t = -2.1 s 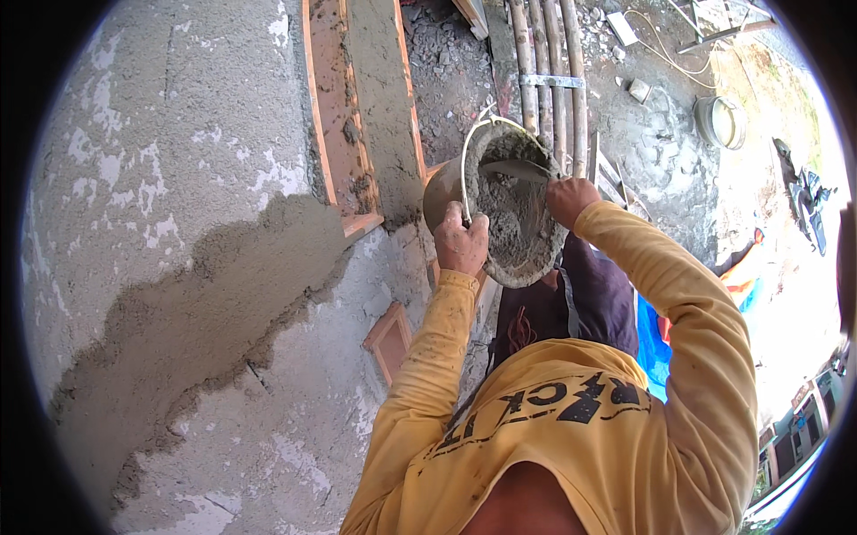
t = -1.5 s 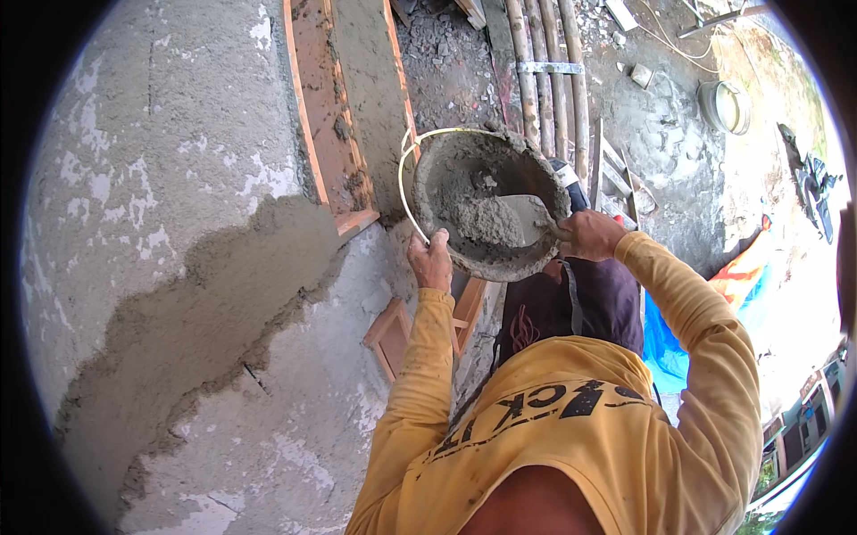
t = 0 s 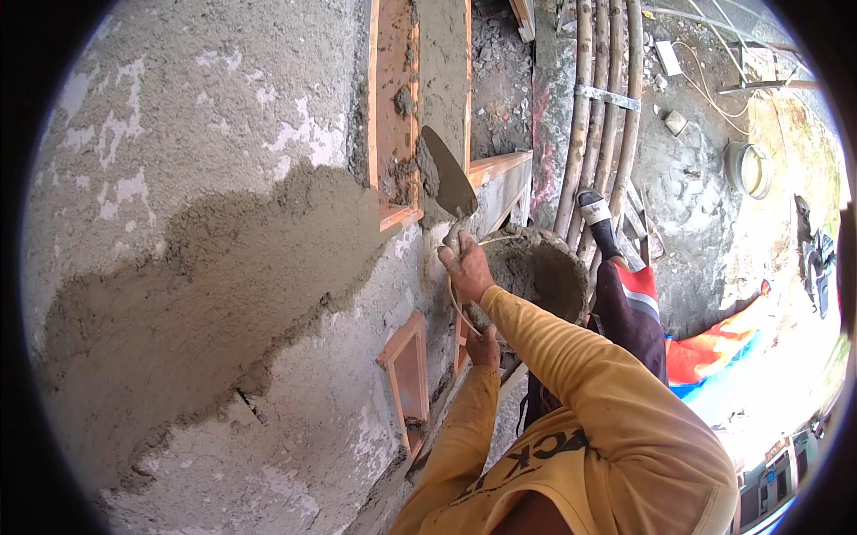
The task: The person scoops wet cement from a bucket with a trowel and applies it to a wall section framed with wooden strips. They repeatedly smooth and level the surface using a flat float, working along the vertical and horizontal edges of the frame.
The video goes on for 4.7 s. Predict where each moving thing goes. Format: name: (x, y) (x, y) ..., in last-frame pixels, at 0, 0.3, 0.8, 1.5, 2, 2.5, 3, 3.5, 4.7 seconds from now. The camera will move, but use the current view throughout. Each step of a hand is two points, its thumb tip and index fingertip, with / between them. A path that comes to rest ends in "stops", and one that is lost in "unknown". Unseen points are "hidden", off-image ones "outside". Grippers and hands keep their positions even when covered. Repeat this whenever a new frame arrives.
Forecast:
cement-coated bucket with pale handle: (532, 284) (513, 297) (519, 287) (567, 240) (534, 231) (514, 287) (522, 291) (539, 286) (517, 284)
pointed trowel with wooden handle: (453, 191) (494, 195) (500, 188) (567, 276) (575, 221) (594, 124) (495, 116) (467, 214) (457, 96)
left hand: (490, 321)/(481, 320) (487, 319)/(479, 315) (489, 313)/(477, 306) (529, 249)/(513, 251) (494, 265)/(485, 262) (499, 318)/(493, 324) (510, 325)/(501, 321) (506, 322)/(496, 318) (502, 318)/(486, 317)
right hand: (446, 243)/(455, 237) (512, 248)/(503, 249) (514, 235)/(525, 232) (598, 309)/(601, 303) (604, 266)/(606, 261) (550, 159)/(559, 161) (483, 164)/(489, 163) (474, 259)/(471, 260) (459, 131)/(458, 135)

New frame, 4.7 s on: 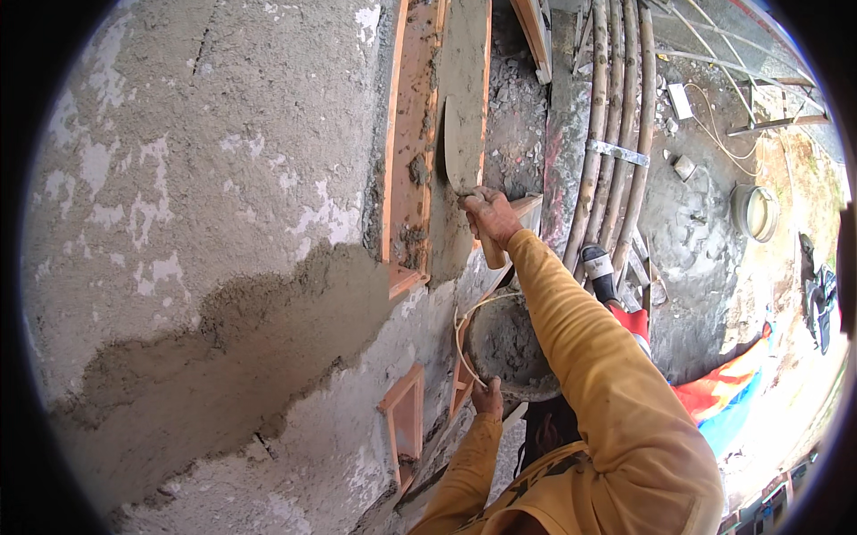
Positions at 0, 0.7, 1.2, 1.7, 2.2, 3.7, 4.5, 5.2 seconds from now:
cement-coated bucket with pale handle: (512, 345) (520, 328) (548, 313) (523, 289) (524, 289) (537, 307) (552, 293) (539, 281)
pointed trowel with wooden handle: (465, 169) (549, 311) (555, 339) (568, 269) (619, 66) (460, 163) (452, 163) (570, 237)
left hand: (494, 376)/(480, 374) (485, 350)/(477, 351) (513, 319)/(497, 319) (475, 310)/(471, 305) (491, 326)/(481, 319) (512, 332)/(508, 338) (512, 336)/(505, 338) (509, 290)/(496, 295)
right hand: (465, 205)/(463, 208) (575, 324)/(584, 314) (580, 363)/(583, 353) (595, 315)/(595, 316) (578, 93)/(585, 96) (478, 193)/(481, 188) (462, 194)/(462, 190) (609, 261)/(618, 249)

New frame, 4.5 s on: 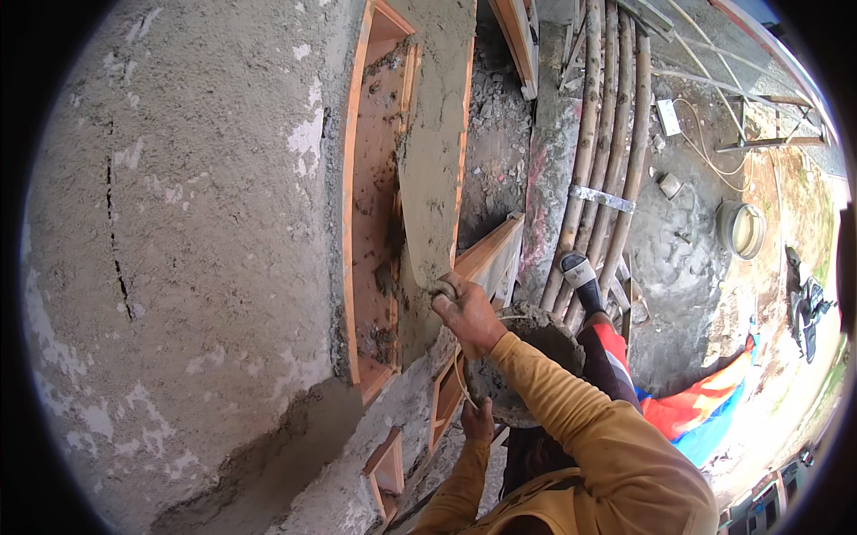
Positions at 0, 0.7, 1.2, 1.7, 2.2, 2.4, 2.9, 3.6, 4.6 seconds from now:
cement-coated bucket with pale handle: (528, 356) (510, 369) (529, 380) (509, 340) (494, 364) (506, 361) (516, 346) (559, 303) (754, 151)
pointed trowel with wooden handle: (428, 251) (546, 325) (544, 402) (587, 270) (494, 148) (501, 136) (429, 231) (610, 303) (784, 163)
left hand: (486, 397)/(480, 395) (480, 378)/(469, 376) (479, 374)/(468, 376) (454, 363)/(454, 360) (462, 393)/(458, 390) (467, 394)/(460, 387) (481, 373)/(478, 371) (519, 326)/(488, 303) (483, 288)/(458, 278)
right hand: (438, 290)/(439, 279) (581, 351)/(593, 337) (573, 432)/(576, 418) (601, 320)/(593, 321) (480, 204)/(484, 203) (504, 175)/(504, 184) (471, 276)/(474, 281) (499, 303)/(527, 275) unknown

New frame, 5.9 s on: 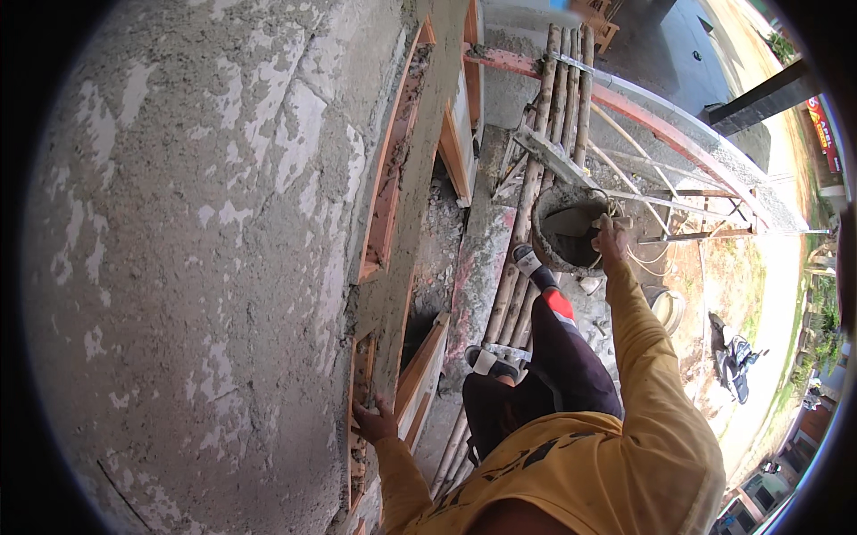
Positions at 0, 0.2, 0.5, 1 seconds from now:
cement-coated bucket with pale handle: (572, 227) (558, 208) (517, 190) (484, 184)
pointed trowel with wooden handle: (587, 221) (569, 199) (529, 178) (494, 177)
left hand: (378, 397)/(350, 400) (434, 374)/(403, 372) (508, 278)/(479, 273) (499, 250)/(470, 237)
right hand: (602, 214)/(598, 225) (578, 196)/(571, 210) (536, 184)/(531, 200) (518, 169)/(512, 182)

